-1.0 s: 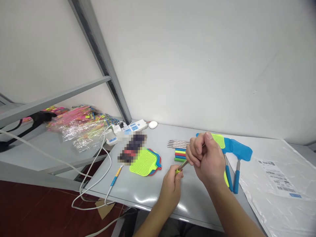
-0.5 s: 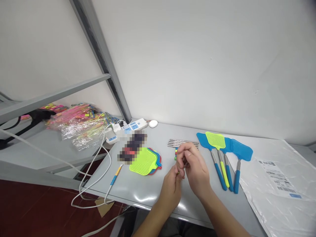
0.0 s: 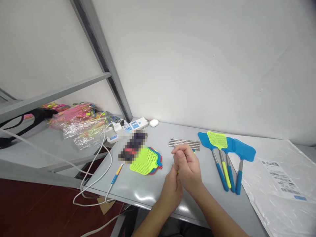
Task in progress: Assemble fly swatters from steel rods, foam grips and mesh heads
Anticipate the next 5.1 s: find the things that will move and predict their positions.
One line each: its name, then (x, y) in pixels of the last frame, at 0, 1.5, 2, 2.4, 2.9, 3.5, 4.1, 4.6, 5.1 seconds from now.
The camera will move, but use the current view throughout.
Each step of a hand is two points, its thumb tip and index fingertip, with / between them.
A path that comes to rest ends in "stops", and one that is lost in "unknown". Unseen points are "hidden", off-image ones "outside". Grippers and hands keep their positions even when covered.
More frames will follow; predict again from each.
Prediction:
steel telescopic rod: hidden (136, 172) (117, 181) (179, 174) (194, 171) (194, 175) (197, 178) (202, 188) (209, 199)
yellow foam grip: hidden (142, 181) (129, 199) hidden hidden hidden hidden hidden (196, 228)
yellow mesh swatter head: (144, 161) (140, 162) (142, 168) (213, 147) (220, 156) (216, 158) (220, 161) (230, 168) (229, 161)
left hand: (184, 175)/(187, 169) (145, 178)/(149, 178) (125, 186)/(131, 186) (177, 181)/(179, 192) (192, 177)/(197, 179) (192, 177)/(198, 185) (198, 181)/(199, 192) (211, 186)/(215, 189) (209, 186)/(215, 207)

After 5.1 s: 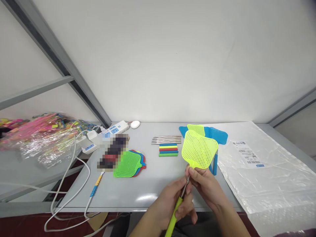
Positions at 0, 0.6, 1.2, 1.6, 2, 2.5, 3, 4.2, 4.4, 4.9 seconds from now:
steel telescopic rod: (185, 188) (193, 176) (190, 176) (188, 177) (186, 177) (189, 183) (195, 174) (184, 176) (182, 176) (171, 165)
yellow foam grip: (174, 217) (169, 229) (161, 226) (165, 224) (168, 222) (171, 220) hidden (178, 226) (185, 197) (181, 177)
yellow mesh swatter head: (199, 149) (210, 155) (209, 155) (214, 153) (206, 154) (205, 153) (220, 144) (204, 147) (175, 134) (147, 131)
left hand: (185, 176)/(191, 193) (193, 177)/(195, 191) (193, 174)/(193, 189) (193, 172)/(194, 173) (194, 173)/(195, 180) (191, 174)/(194, 185) (198, 176)/(197, 187) (196, 171)/(197, 183) (182, 162)/(187, 168) (150, 143)/(165, 141)
right hand: (189, 169)/(186, 177) (201, 162)/(188, 163) (198, 165)/(191, 170) (199, 162)/(194, 168) (193, 168)/(188, 167) (195, 168)/(191, 172) (207, 159)/(202, 163) (195, 167)/(186, 172) (189, 175)/(181, 165) (183, 179)/(180, 189)

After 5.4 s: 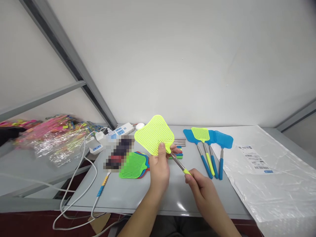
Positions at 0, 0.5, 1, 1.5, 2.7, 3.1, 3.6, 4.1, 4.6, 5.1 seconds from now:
steel telescopic rod: (178, 163) (180, 170) (176, 170) (174, 167) (158, 157) (140, 148) (134, 147) (135, 138) (127, 131) (128, 133)
yellow foam grip: (187, 172) hidden hidden hidden (222, 187) hidden hidden hidden hidden (218, 165)
yellow mesh swatter head: (155, 135) (162, 146) (154, 146) (155, 141) (88, 125) (53, 104) (30, 85) (12, 77) (8, 62) (36, 86)
left hand: (162, 143)/(174, 146) (174, 160)/(182, 163) (171, 161)/(176, 163) (172, 161)/(177, 165) (143, 148)/(155, 149) (140, 150)/(151, 155) (98, 127)/(111, 132) (163, 146)/(173, 154) (134, 130)/(148, 141) (133, 131)/(145, 135)
right hand: (186, 175)/(190, 187) (180, 174)/(180, 182) (177, 175)/(181, 185) (175, 170)/(171, 170) (184, 170)/(188, 180) (180, 175)/(185, 187) (199, 186)/(209, 198) (202, 169)/(202, 174) (213, 173)/(217, 180) (220, 167)/(219, 170)

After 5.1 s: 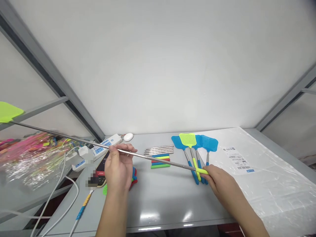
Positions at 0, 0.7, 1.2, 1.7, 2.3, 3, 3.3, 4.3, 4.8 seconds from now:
steel telescopic rod: (109, 147) (112, 142) (131, 160) (158, 163) (157, 176) (174, 176) (185, 166) (202, 153) (203, 154)
yellow foam grip: (202, 171) (197, 177) (204, 181) (190, 181) (187, 189) (181, 190) (190, 180) (204, 161) (205, 163)
yellow mesh swatter head: (7, 112) outside (19, 131) (107, 134) (113, 152) (159, 145) (173, 140) (201, 139) (202, 142)
left hand: (112, 145)/(126, 148) (154, 157)/(165, 155) (98, 148)/(111, 152) (159, 165)/(169, 171) (116, 154)/(118, 150) (161, 147)/(163, 144) (176, 141)/(178, 139) (170, 182)/(175, 187) (168, 181)/(172, 187)
right hand: (203, 173)/(204, 176) (196, 180)/(193, 181) (203, 183)/(201, 183) (188, 184)/(186, 183) (181, 194)/(180, 196) (180, 186)/(177, 202) (188, 180)/(186, 180) (201, 157)/(203, 156) (191, 152)/(191, 148)

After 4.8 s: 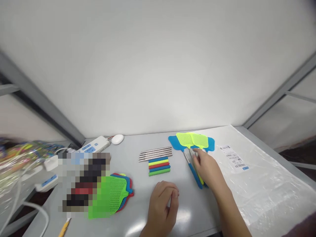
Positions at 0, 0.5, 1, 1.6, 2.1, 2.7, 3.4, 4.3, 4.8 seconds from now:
green foam grip: (159, 172) (160, 176) (162, 181) outside outside outside outside outside outside
steel telescopic rod: (156, 149) (147, 153) (147, 152) outside outside hidden hidden outside (154, 232)
left hand: (174, 193)/(179, 200) (160, 192)/(161, 178) (157, 192)/(159, 186) outside outside outside outside outside (116, 215)/(143, 212)
right hand: (194, 155)/(192, 150) (146, 150)/(146, 150) (144, 152)/(143, 147) (240, 177)/(228, 171) outside unknown

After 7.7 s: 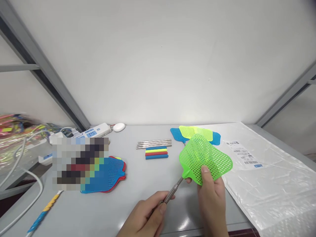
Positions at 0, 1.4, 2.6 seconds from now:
steel telescopic rod: (173, 191) (186, 193) outside
green mesh swatter head: (204, 160) (219, 166) (187, 201)
left hand: (169, 201)/(175, 203) (189, 199)/(186, 219) outside
right hand: (201, 164)/(195, 167) (206, 171)/(213, 188) outside

